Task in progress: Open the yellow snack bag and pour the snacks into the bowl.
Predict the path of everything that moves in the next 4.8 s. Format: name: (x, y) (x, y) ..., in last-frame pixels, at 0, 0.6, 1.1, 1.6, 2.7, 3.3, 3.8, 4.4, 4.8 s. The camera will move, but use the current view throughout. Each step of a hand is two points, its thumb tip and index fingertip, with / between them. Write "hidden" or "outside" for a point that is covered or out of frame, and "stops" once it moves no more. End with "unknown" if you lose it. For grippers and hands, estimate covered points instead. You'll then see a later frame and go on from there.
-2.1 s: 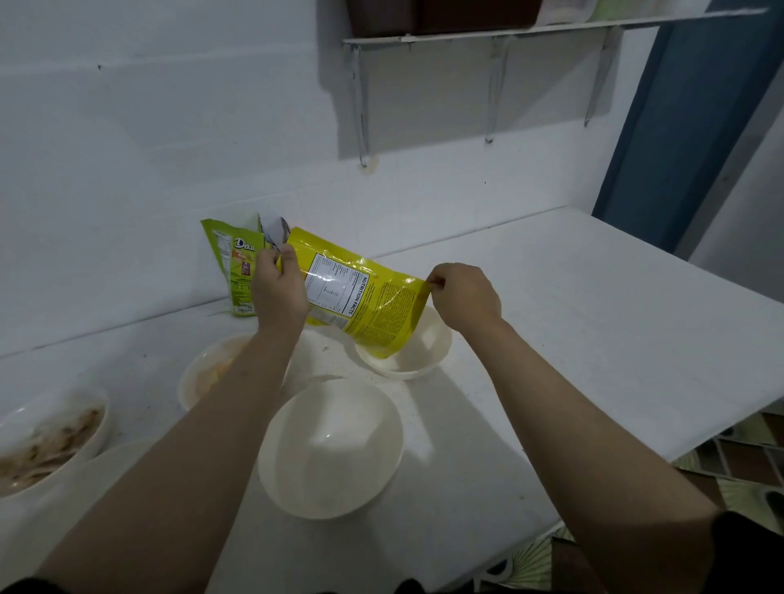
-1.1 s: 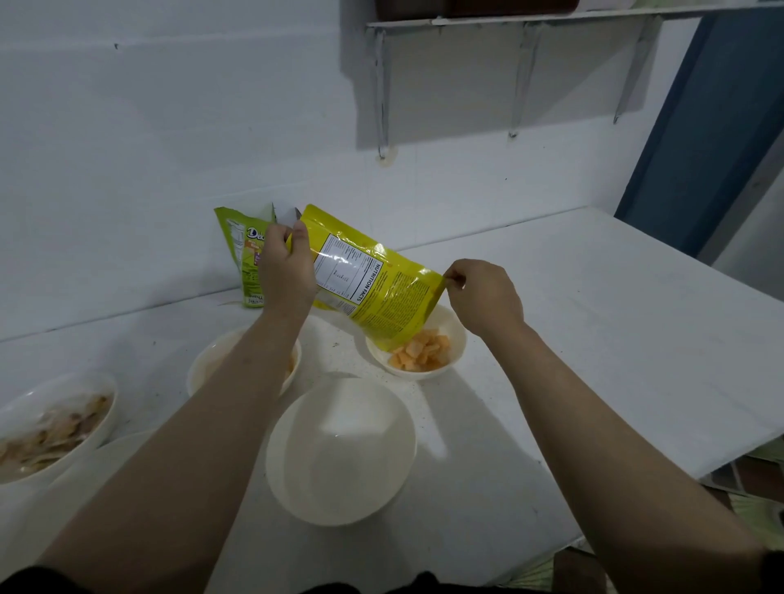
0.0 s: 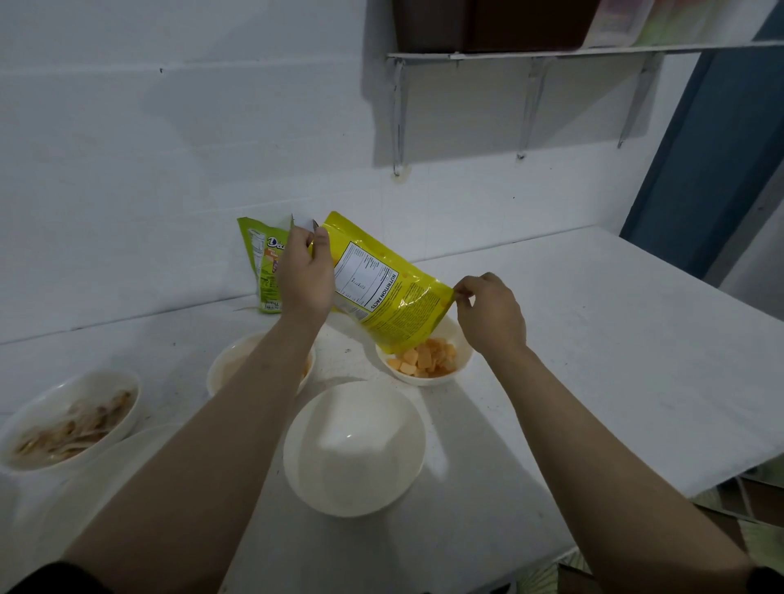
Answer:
yellow snack bag: (381, 284) (383, 286) (380, 291) (387, 286) (410, 273) (411, 253) (419, 266) (414, 268) (423, 281)
left hand: (316, 227)/(321, 246) (318, 227)/(321, 249) (323, 232)/(328, 252) (346, 267)/(319, 259) (383, 266)/(387, 264) (394, 249)/(388, 231) (423, 278)/(391, 223) (409, 278)/(379, 236) (400, 252)/(391, 234)
right hand: (466, 290)/(457, 289) (438, 285)/(433, 281) (396, 259)/(392, 262) (414, 256)/(408, 260) (458, 260)/(450, 261) (460, 245)/(451, 245) (463, 261)/(454, 261) (467, 234)/(468, 208) (448, 252)/(458, 246)

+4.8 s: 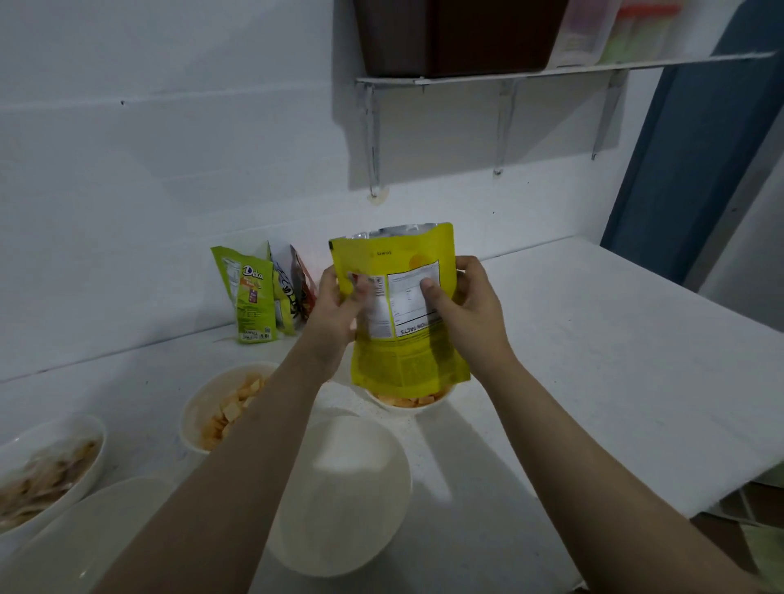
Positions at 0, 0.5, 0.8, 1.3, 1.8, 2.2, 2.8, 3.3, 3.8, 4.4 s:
yellow snack bag: (401, 309) (398, 308) (402, 311) (401, 318) (393, 284) (384, 276) (332, 277) (353, 329) (753, 481) outside
left hand: (375, 280)/(366, 261) (356, 275)/(359, 276) (346, 274)/(354, 271) (347, 266)/(356, 262) (340, 259)/(344, 254) (351, 281)/(349, 277) (302, 295)/(299, 290) (288, 340)/(295, 328) (503, 408)/(511, 409) outside
right hand: (424, 278)/(435, 271) (436, 286)/(435, 280) (462, 265)/(447, 267) (431, 278)/(428, 281) (439, 297)/(432, 285) (435, 307)/(431, 298) (393, 316)/(391, 319) (417, 371)/(404, 361) outside outside

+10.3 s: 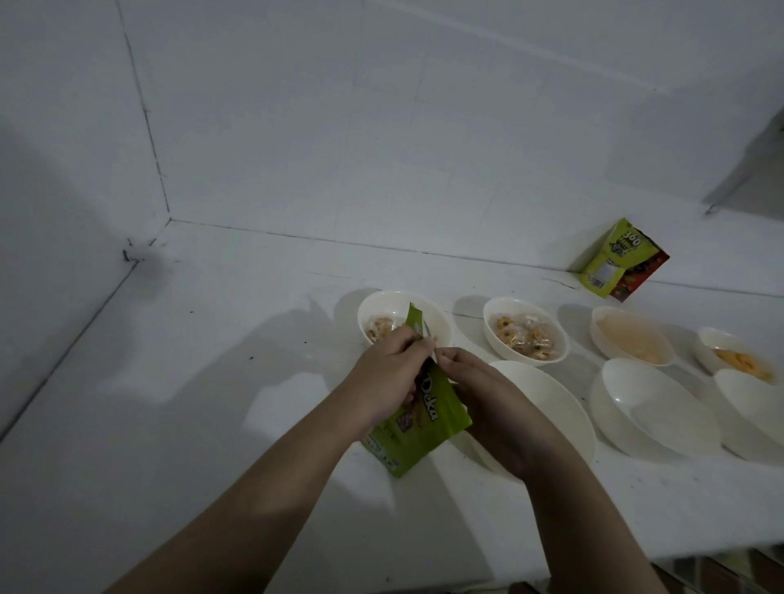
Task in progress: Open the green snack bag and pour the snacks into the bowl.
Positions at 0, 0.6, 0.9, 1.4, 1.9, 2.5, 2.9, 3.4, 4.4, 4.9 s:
green Deka snack bag: (419, 402) (410, 402) (407, 402) (416, 399) (421, 391) (424, 362) (419, 350) (453, 335) (477, 350) (483, 352)
left hand: (432, 334)/(432, 358) (419, 335)/(425, 360) (417, 335)/(422, 361) (410, 337)/(414, 364) (396, 335)/(385, 361) (372, 325)/(371, 351) (350, 350)/(364, 357) (372, 314)/(388, 325) (419, 313)/(424, 334) (435, 308)/(433, 333)
right hand: (436, 356)/(419, 363) (432, 366)/(422, 381) (425, 348)/(422, 375) (460, 358)/(469, 384) (470, 366)/(483, 386) (477, 342)/(475, 385) (483, 346)/(475, 381) (541, 352)/(511, 352) (571, 350)/(559, 344) (572, 364)/(560, 356)

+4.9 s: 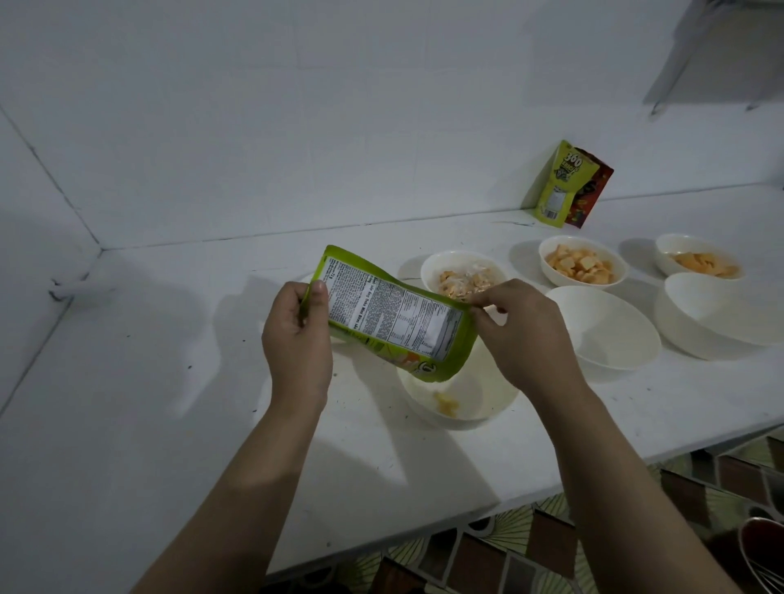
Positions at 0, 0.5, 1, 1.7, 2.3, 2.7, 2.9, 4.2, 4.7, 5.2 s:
green Deka snack bag: (391, 314) (402, 313) (402, 309) (417, 311) (424, 314) (460, 304) (460, 303) (464, 318) (442, 283) (404, 258)
left hand: (316, 282)/(325, 307) (331, 274)/(341, 298) (337, 267)/(345, 295) (380, 296)/(361, 272) (409, 303)/(374, 278) (473, 293)/(416, 258) (474, 292)/(417, 259) (460, 276)/(435, 273) (421, 231)/(407, 230) (346, 253)/(322, 254)
right hand: (474, 307)/(466, 301) (483, 319)/(475, 315) (488, 316)/(478, 310) (480, 310)/(460, 302) (479, 320)/(458, 309) (517, 326)/(504, 337) (509, 311)/(497, 287) (503, 271)/(506, 268) (458, 322)/(452, 314) (454, 293)/(443, 288)

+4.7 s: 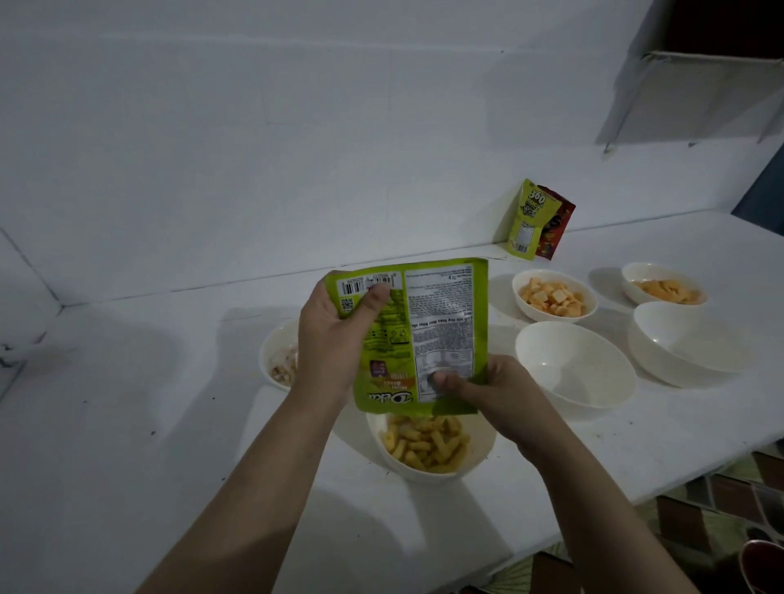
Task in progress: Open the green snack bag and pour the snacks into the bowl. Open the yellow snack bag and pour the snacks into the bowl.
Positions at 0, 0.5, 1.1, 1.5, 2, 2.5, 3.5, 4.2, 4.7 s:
green Deka snack bag: (413, 336) (374, 309) (353, 316) (539, 300) outside outside outside outside hidden
left hand: (388, 286)/(374, 284) (314, 307)/(289, 310) (282, 333)/(293, 313) (433, 315)/(444, 294) (752, 340)/outside outside outside outside outside
right hand: (431, 374)/(426, 364) (426, 344)/(415, 337) (422, 307)/(408, 324) (621, 300)/(601, 320) outside outside outside outside outside

